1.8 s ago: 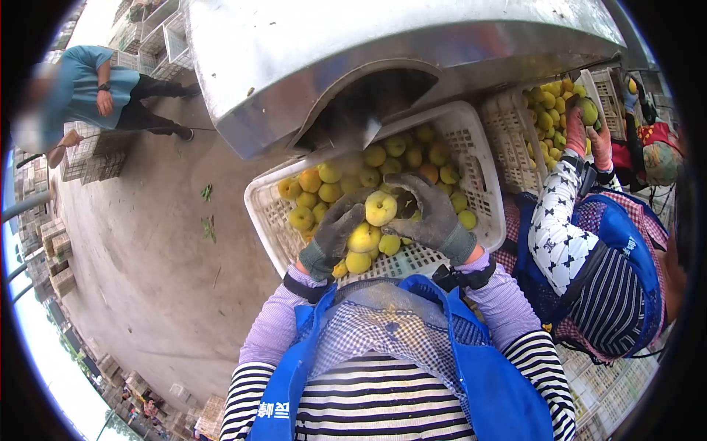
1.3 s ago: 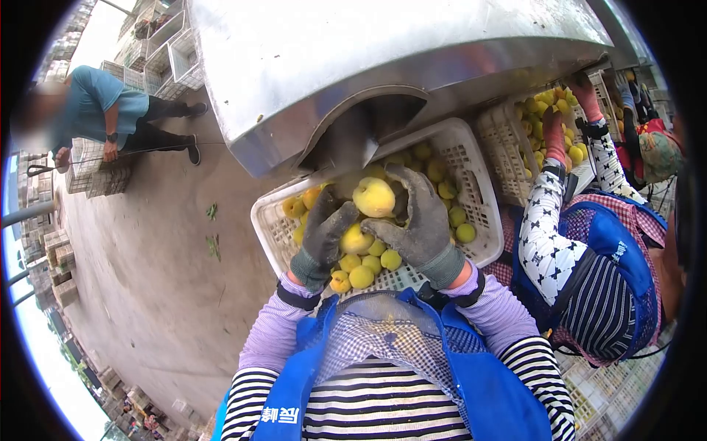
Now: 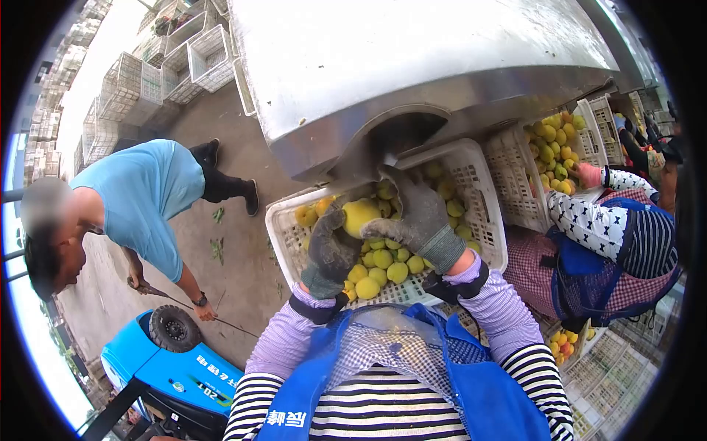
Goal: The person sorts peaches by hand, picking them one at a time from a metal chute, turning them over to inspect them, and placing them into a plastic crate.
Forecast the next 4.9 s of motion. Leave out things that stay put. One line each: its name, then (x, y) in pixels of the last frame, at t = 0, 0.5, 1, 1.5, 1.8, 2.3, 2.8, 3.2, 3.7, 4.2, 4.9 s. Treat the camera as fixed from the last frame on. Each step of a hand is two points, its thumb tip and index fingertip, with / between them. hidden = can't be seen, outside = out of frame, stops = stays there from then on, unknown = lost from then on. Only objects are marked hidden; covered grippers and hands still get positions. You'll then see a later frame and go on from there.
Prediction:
yellow peach: (360, 217) (378, 172) hidden hidden hidden hidden hidden hidden hidden hidden hidden
yellow-green peach: hidden hidden hidden hidden (379, 195) (370, 203) (351, 181) (347, 165) hidden hidden hidden
green peach: hidden hidden hidden hidden hidden (347, 220) (335, 208) (340, 204) (336, 217) (349, 224) (349, 193)
left hand: (342, 214)/(357, 191) (355, 209)/(353, 189) (383, 230)/(387, 214) (369, 229)/(366, 220) (383, 261)/(381, 256) (348, 199)/(358, 196) (331, 183)/(352, 175) (330, 176)/(341, 172) (349, 212)/(337, 185) (326, 212)/(343, 205) (327, 223)/(328, 204)
right hand: (364, 222)/(381, 170) (370, 188)/(389, 149) (408, 203)/(410, 198) (396, 222)/(401, 206) (392, 197)/(381, 188) (375, 219)/(364, 182) (347, 200)/(354, 156) (340, 185)/(359, 142) (336, 146)/(350, 127) (348, 247)/(342, 200) (346, 205)/(356, 172)

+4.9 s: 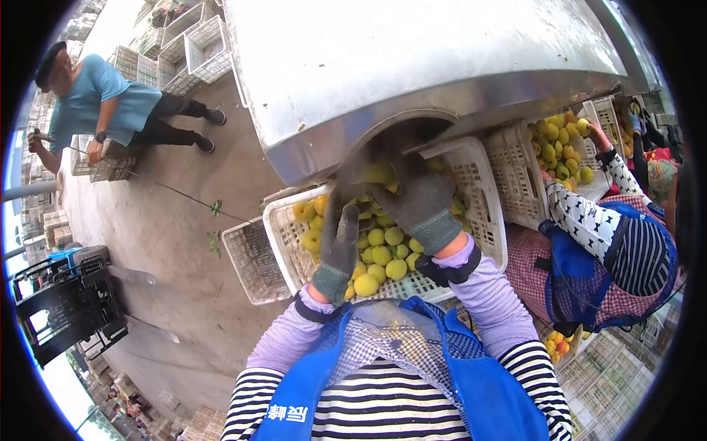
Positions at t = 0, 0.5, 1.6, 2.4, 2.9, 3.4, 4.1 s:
yellow-green peach: hidden hidden (387, 225) (378, 222) (372, 157) hidden hidden
pale green peach: hidden hidden (350, 223) (342, 230) (326, 188) (324, 221) (355, 246)
orange peach: hidden hidden (344, 251) (349, 275) (341, 245) (326, 278) (341, 298)
left hand: (351, 205)/(349, 183) (344, 203)/(311, 196) (358, 222)/(349, 214) (314, 225)/(359, 221) (299, 191)/(345, 190) (327, 241)/(314, 204) (342, 263)/(337, 233)
right hand: (373, 188)/(389, 153) (398, 189)/(400, 181) (396, 229)/(387, 216) (372, 247)/(386, 196) (361, 169)/(379, 133) (330, 181)/(344, 147) (349, 273)/(369, 216)

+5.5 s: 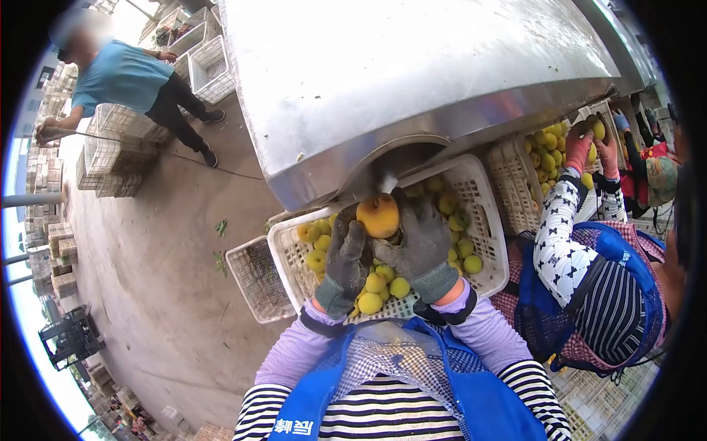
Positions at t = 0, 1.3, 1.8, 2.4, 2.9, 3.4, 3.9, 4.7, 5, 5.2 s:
yellow peach: hidden hidden (403, 225) (402, 242) (407, 235) (374, 167) hidden hidden hidden hidden
creased yellow peach: hidden hidden hidden (373, 265) (383, 276) (365, 251) (359, 220) hidden hidden hidden
left hand: (351, 222)/(364, 206) (330, 228)/(311, 219) (332, 231)/(318, 215) (371, 229)/(382, 220) (389, 251)/(378, 220) (362, 225)/(363, 203) (370, 233)/(352, 194) (330, 216)/(363, 213) (357, 224)/(348, 213) (373, 230)/(364, 208)
right hand: (371, 242)/(397, 193) (386, 208)/(388, 190) (404, 240)/(394, 212) (409, 257)/(392, 213) (398, 262)/(414, 205) (365, 181)/(378, 149) (359, 257)/(369, 186) (350, 168)/(370, 145) (400, 168)/(404, 161) (413, 203)/(420, 190)

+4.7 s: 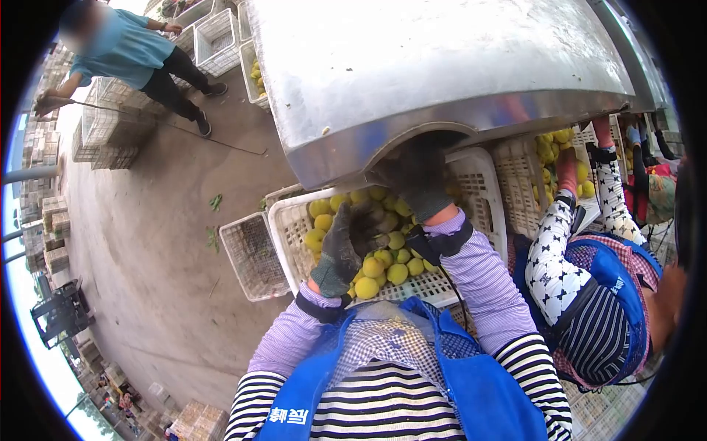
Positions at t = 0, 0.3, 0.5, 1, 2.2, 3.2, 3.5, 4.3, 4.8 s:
yellow-green peach: hidden hidden hidden (408, 203) (388, 167) hidden hidden hidden hidden
yellow peach: hidden hidden hidden hidden (365, 231) (372, 247) (373, 242) hidden hidden
yellow-green peach with leaves: hidden hidden hidden hidden (368, 275) (353, 278) (359, 279) (353, 230) (384, 222)
left hand: (343, 205)/(373, 204) (364, 212)/(355, 200) (376, 218)/(369, 197) (391, 225)/(379, 201) (349, 237)/(366, 220) (354, 250)/(367, 230) (367, 255)/(366, 219) (369, 240)/(354, 200) (371, 236)/(372, 211)
right hand: (367, 161)/(388, 141) (414, 166)/(417, 159) (417, 197)/(425, 184) (406, 205)/(409, 191) (380, 179)/(401, 154) (391, 263)/(388, 222) (370, 264)/(388, 225) (361, 194)/(380, 153) (387, 241)/(397, 231)

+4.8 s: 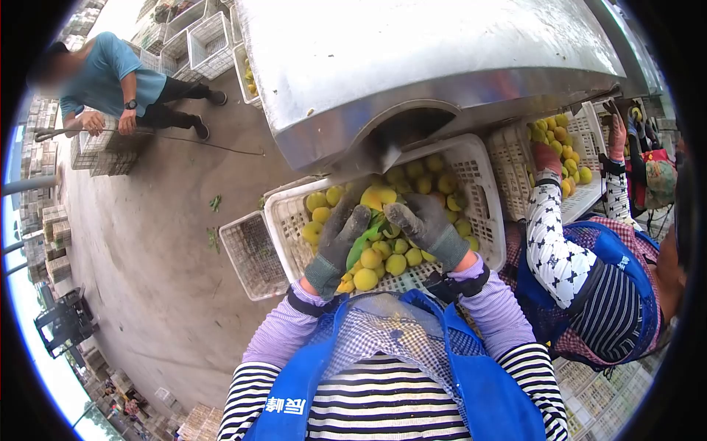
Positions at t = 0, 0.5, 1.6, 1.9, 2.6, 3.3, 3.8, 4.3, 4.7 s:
yellow-green peach with leaves: (378, 200) (376, 208) (386, 198) (381, 165) hidden hidden hidden hidden hidden
pale green peach: hidden hidden hidden hidden hidden (410, 222) (405, 208) (386, 147) hidden
yellow-green peach: hidden hidden hidden hidden hidden (372, 223) (361, 218) (348, 208) (360, 200)
yellow-orange peach: hidden hidden hidden hidden hidden (368, 249) (373, 261) (357, 249) (353, 250)
left hand: (365, 213)/(366, 188) (377, 239)/(371, 200) (377, 206)/(374, 173) (354, 184)/(359, 166) (383, 262)/(381, 246) (372, 220)/(374, 216) (341, 228)/(379, 192) (338, 216)/(354, 200) (343, 214)/(364, 196)
right hand: (381, 219)/(393, 210) (364, 246)/(390, 184) (383, 225)/(410, 181) (375, 183)/(399, 144) (404, 229)/(398, 216) (417, 238)/(404, 204) (400, 244)/(421, 184) (377, 159)/(399, 131) (373, 208)/(384, 147)

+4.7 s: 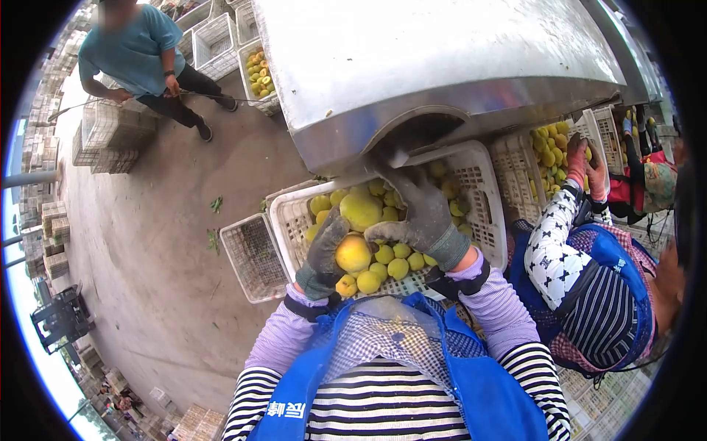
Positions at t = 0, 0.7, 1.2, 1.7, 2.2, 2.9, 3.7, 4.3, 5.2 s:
yellow-orange peach: (353, 254) (360, 248) (378, 209) (378, 206) (374, 153) hidden hidden hidden hidden
yellow-green peach: hidden hidden hidden hidden hidden hidden (397, 219) (390, 159) hidden
orange-blushed peach: hidden hidden hidden hidden hidden hidden (352, 206) (355, 195) (374, 221)
left hand: (346, 222)/(364, 206) (353, 227)/(357, 206) (367, 208)/(369, 187) (358, 201)/(373, 193) (334, 202)/(340, 193) (339, 223)/(323, 205) (327, 201)/(367, 205) (337, 199)/(359, 190) (352, 207)/(371, 199)
right hand: (371, 217)/(383, 164) (364, 162)/(384, 143) (378, 237)/(381, 186) (369, 227)/(392, 184) (368, 169)/(386, 139) (399, 202)/(399, 182) (388, 244)/(402, 192) (377, 178)/(406, 144) (371, 248)/(394, 194)

